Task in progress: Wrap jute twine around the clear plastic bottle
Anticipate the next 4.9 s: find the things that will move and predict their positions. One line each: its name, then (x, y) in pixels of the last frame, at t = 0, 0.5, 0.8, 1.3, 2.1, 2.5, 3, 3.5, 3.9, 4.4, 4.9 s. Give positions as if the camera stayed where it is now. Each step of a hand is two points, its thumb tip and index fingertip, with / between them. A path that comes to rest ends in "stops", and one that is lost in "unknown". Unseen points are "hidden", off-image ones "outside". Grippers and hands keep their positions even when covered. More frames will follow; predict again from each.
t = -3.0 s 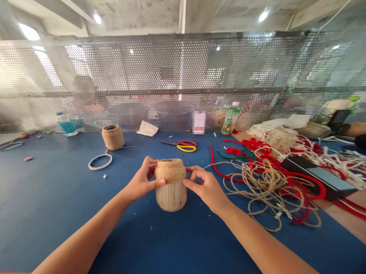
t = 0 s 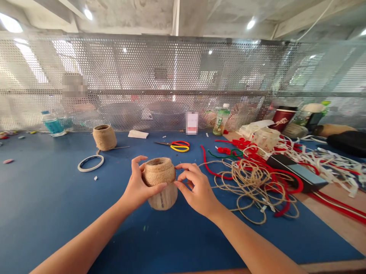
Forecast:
left hand: (165, 183)/(148, 160) (165, 184)/(149, 160) (165, 185)/(151, 160) (163, 179)/(155, 161) (158, 178)/(153, 157) (167, 188)/(152, 158) (166, 185)/(152, 161) (164, 183)/(147, 160) (165, 184)/(148, 162) (165, 185)/(149, 163) (165, 187)/(150, 162)

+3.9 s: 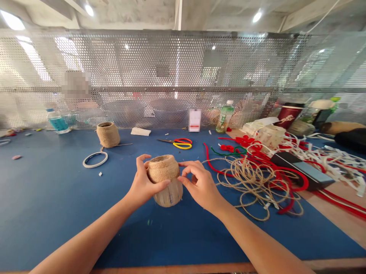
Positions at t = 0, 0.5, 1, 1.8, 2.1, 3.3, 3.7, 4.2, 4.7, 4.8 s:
left hand: (169, 180)/(152, 159) (169, 181)/(152, 160) (169, 183)/(153, 159) (169, 178)/(156, 167) (169, 178)/(161, 163) (172, 179)/(163, 160) (171, 178)/(163, 159) (171, 178)/(164, 159) (168, 175)/(158, 155) (167, 174)/(158, 155)
right hand: (179, 176)/(183, 180) (180, 177)/(183, 181) (178, 180)/(183, 183) (178, 178)/(185, 181) (180, 177)/(186, 180) (175, 183)/(187, 189) (177, 180)/(189, 188) (179, 178)/(188, 189) (178, 178)/(186, 186) (179, 178)/(186, 185)

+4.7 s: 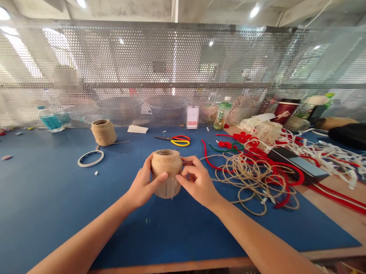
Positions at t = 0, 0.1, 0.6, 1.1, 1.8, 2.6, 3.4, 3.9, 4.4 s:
left hand: (166, 173)/(156, 153) (165, 172)/(156, 153) (160, 169)/(155, 152) (165, 173)/(154, 152) (166, 175)/(154, 156) (166, 176)/(154, 157) (170, 179)/(156, 157) (168, 179)/(153, 158) (167, 178)/(152, 159)

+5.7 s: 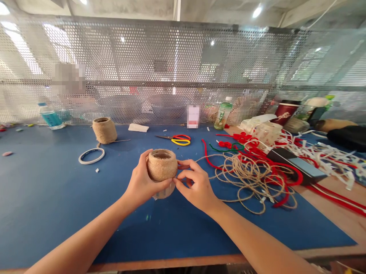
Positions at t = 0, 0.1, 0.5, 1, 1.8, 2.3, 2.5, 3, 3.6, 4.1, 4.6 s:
left hand: (170, 178)/(154, 151) (170, 178)/(154, 152) (170, 177)/(153, 155) (169, 178)/(154, 155) (169, 177)/(156, 155) (169, 178)/(158, 153) (169, 178)/(158, 153) (169, 172)/(160, 158) (169, 171)/(166, 160) (161, 163)/(156, 157) (163, 167)/(158, 155)
right hand: (177, 179)/(178, 185) (177, 180)/(179, 185) (180, 176)/(181, 182) (179, 176)/(181, 182) (178, 176)/(182, 180) (177, 177)/(186, 180) (177, 177)/(187, 180) (178, 175)/(186, 180) (177, 178)/(186, 181) (177, 175)/(185, 180) (177, 173)/(180, 178)

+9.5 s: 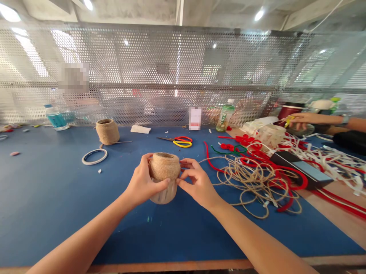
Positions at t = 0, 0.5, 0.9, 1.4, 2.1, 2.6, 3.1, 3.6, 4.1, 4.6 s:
left hand: (168, 178)/(155, 156) (171, 180)/(156, 155) (172, 181)/(156, 156) (173, 181)/(157, 156) (172, 180)/(158, 156) (172, 179)/(159, 155) (171, 179)/(159, 155) (175, 183)/(159, 155) (173, 179)/(159, 157) (173, 179)/(161, 160)

